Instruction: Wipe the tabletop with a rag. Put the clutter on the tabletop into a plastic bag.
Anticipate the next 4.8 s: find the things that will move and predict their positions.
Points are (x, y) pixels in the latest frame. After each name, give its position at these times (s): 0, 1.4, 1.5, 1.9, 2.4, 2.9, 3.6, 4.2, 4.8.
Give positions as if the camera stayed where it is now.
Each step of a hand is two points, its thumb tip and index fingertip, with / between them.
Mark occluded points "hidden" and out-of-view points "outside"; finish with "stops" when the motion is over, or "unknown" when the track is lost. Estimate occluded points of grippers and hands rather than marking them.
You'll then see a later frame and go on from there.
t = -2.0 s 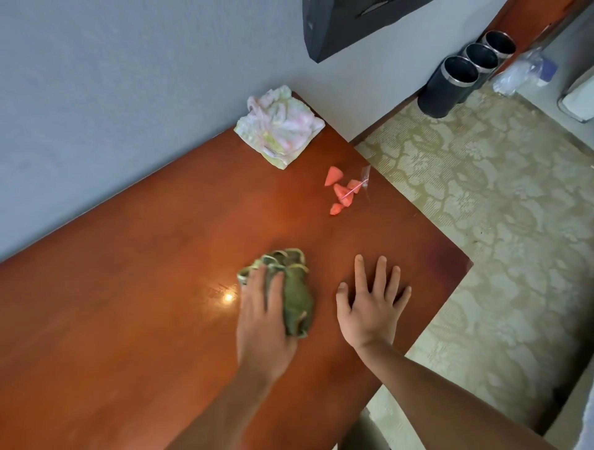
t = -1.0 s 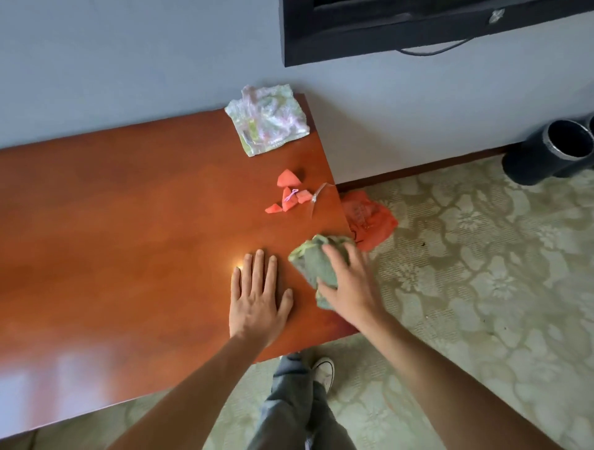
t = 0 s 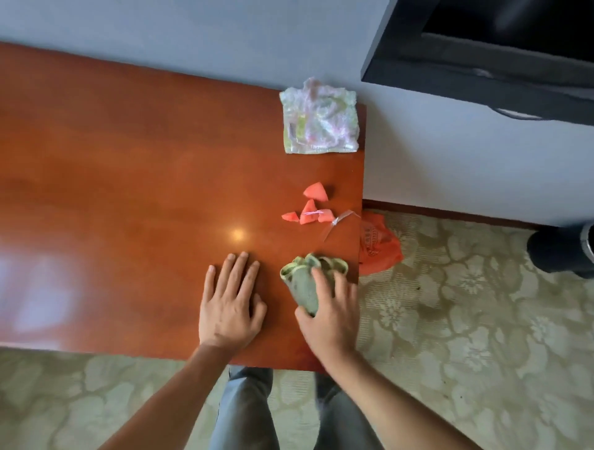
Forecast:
green rag: (312, 280) (280, 306) (279, 287) (250, 255) (241, 256) stops
red plastic bag: (379, 244) (379, 244) (379, 244) (379, 244) (379, 244) (379, 244) (365, 242) (380, 241) (415, 270)
left hand: (255, 296)/(252, 262) (241, 297)/(221, 266) (239, 297)/(221, 266) (236, 297)/(219, 261) (259, 317)/(240, 300) (399, 320)/(391, 308) (346, 288)/(336, 278) (382, 245)/(381, 258) (389, 275)/(394, 288)
right hand: (302, 309)/(311, 272) (283, 332)/(276, 292) (283, 307)/(281, 268) (253, 272)/(257, 235) (308, 305)/(299, 279) (407, 295)/(396, 286) (335, 270)/(341, 257) (399, 276)/(392, 247) (451, 252)/(448, 242)

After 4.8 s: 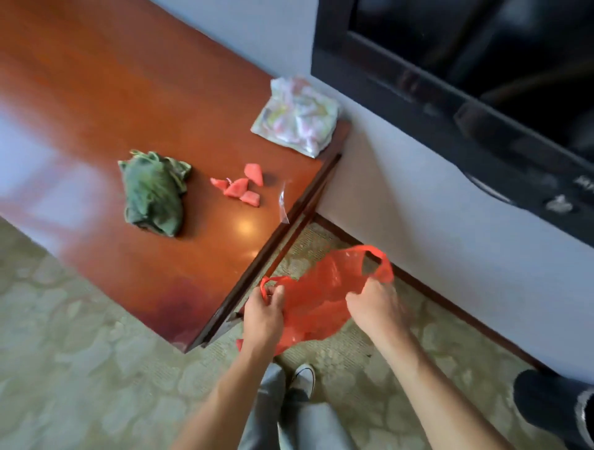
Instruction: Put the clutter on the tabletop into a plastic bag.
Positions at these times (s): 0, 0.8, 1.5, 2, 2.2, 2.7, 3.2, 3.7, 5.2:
red plastic bag: (317, 297) (303, 270) (324, 230) (315, 243) (315, 249) (314, 274) (315, 260) (312, 255) (301, 261)
clear plastic wrapper: (283, 202) (283, 202) (283, 202) (283, 202) (283, 202) (283, 226) hidden hidden hidden
left hand: (282, 284)/(279, 298) (267, 264)/(268, 285) (319, 257)/(323, 262) (306, 253)/(284, 259) (311, 257)/(280, 261) (323, 250)/(279, 249) (324, 256)/(272, 249) (318, 261)/(262, 255) (307, 268)/(268, 255)
right hand: (353, 291)/(361, 284) (337, 258)/(332, 259) (334, 231)/(326, 231) (351, 238)/(340, 234) (342, 220)/(310, 204) (289, 209)/(286, 210) (307, 203)/(291, 216) (276, 164)/(264, 161) (279, 183)/(269, 183)

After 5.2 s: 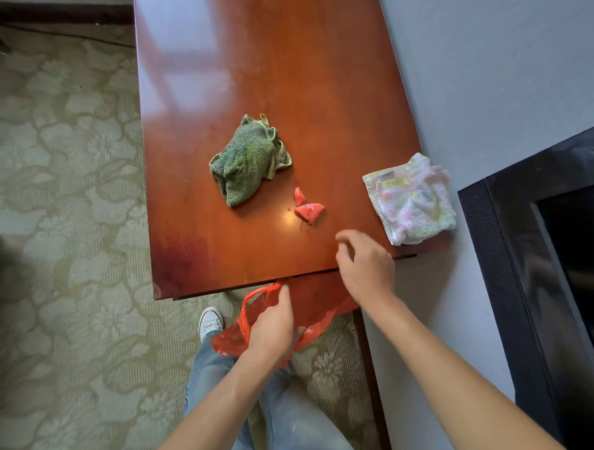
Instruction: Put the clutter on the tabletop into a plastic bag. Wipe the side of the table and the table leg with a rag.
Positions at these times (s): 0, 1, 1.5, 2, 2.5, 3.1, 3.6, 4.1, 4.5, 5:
green rag: (249, 161) (249, 161) (249, 161) (249, 161) (249, 161) (249, 161) (247, 164) (273, 166) (262, 145) (298, 204)
red plastic bag: (302, 314) (299, 311) (305, 314) (298, 333) (320, 316) (365, 310) stops
left hand: (301, 324)/(282, 282) (295, 321)/(283, 280) (294, 329)/(293, 276) (296, 320)/(308, 299) (320, 330)/(323, 327) (299, 323)/(311, 314) (208, 200)/(209, 196) (230, 139)/(246, 127) (228, 135)/(245, 116) (228, 139)/(251, 127)
right hand: (343, 244)/(336, 235) (291, 198)/(292, 173) (359, 311)/(359, 293) (315, 340)/(316, 332) (327, 339)/(322, 339) (334, 326)/(334, 316) (235, 173)/(252, 140) (236, 170)/(252, 150) (242, 132)/(271, 131) (294, 205)/(306, 181)

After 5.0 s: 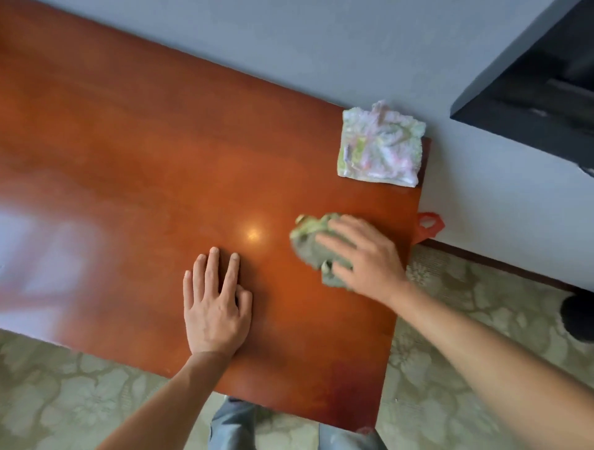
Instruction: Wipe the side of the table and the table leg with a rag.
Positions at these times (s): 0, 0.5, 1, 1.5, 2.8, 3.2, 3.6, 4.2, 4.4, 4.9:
green rag: (325, 247) (355, 236) (334, 349) (341, 286) (242, 247) (184, 292) (182, 216) (134, 248) (153, 243) (129, 261)
left hand: (236, 288)/(230, 256) (259, 301)/(263, 270) (249, 298)/(258, 270) (221, 287)/(225, 244) (193, 272)/(208, 248) (118, 300)/(120, 266) (77, 288)/(89, 260) (119, 278)/(140, 223) (148, 275)/(175, 250) (112, 299)/(138, 251)
right hand: (339, 256)/(321, 233) (352, 240)/(356, 219) (332, 371)/(338, 346) (321, 296)/(340, 280) (230, 275)/(221, 249) (176, 314)/(161, 286) (153, 241)/(163, 212) (157, 254)/(172, 223) (197, 332)/(222, 300) (180, 338)/(208, 306)

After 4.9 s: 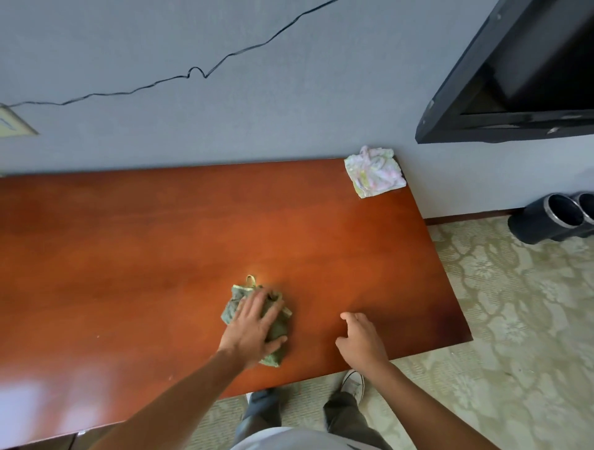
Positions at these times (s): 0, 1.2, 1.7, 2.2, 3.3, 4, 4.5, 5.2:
green rag: (257, 320) (394, 282) (401, 295) (501, 349) (491, 250) (434, 235) (429, 234) (471, 304)
left hand: (282, 339)/(274, 302) (376, 276)/(360, 272) (401, 319)/(404, 309) (494, 363)/(475, 330) (436, 246)/(425, 229) (443, 256)/(436, 237) (453, 268)/(445, 250) (439, 275)/(436, 261)
right hand: (344, 335)/(342, 311) (405, 261)/(404, 264) (410, 293)/(412, 290) (536, 360)/(506, 308) (489, 249)/(485, 244) (435, 232)/(434, 224) (431, 231)/(427, 222) (476, 307)/(463, 299)

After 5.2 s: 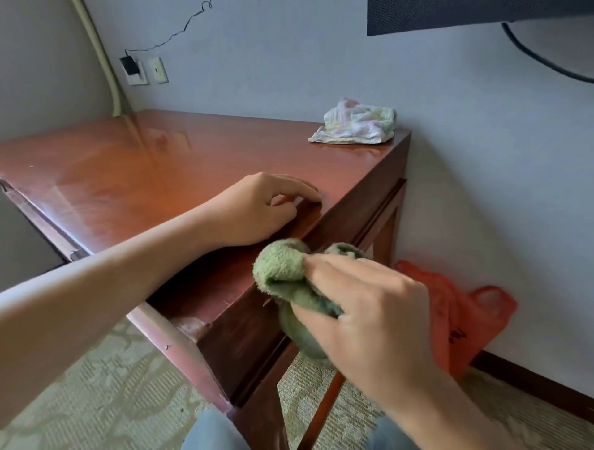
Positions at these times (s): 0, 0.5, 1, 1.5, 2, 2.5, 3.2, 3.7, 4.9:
green rag: (302, 289) (294, 305) (314, 292) (296, 347) (277, 401) (286, 356) (366, 237) (363, 252) (281, 413)
left hand: (292, 209)/(321, 205) (256, 254)/(287, 224) (256, 252)/(288, 226) (276, 278)/(300, 226) (275, 281)/(301, 228) (273, 286)/(302, 231) (273, 284)/(305, 231) (274, 285)/(305, 229) (234, 357)/(200, 304)
right hand: (287, 277)/(299, 276) (282, 290)/(305, 296) (302, 266)/(336, 303) (294, 337)/(303, 306) (275, 387)/(283, 388) (272, 332)/(289, 325) (358, 212)/(386, 232) (357, 234)/(374, 245) (276, 402)/(261, 376)

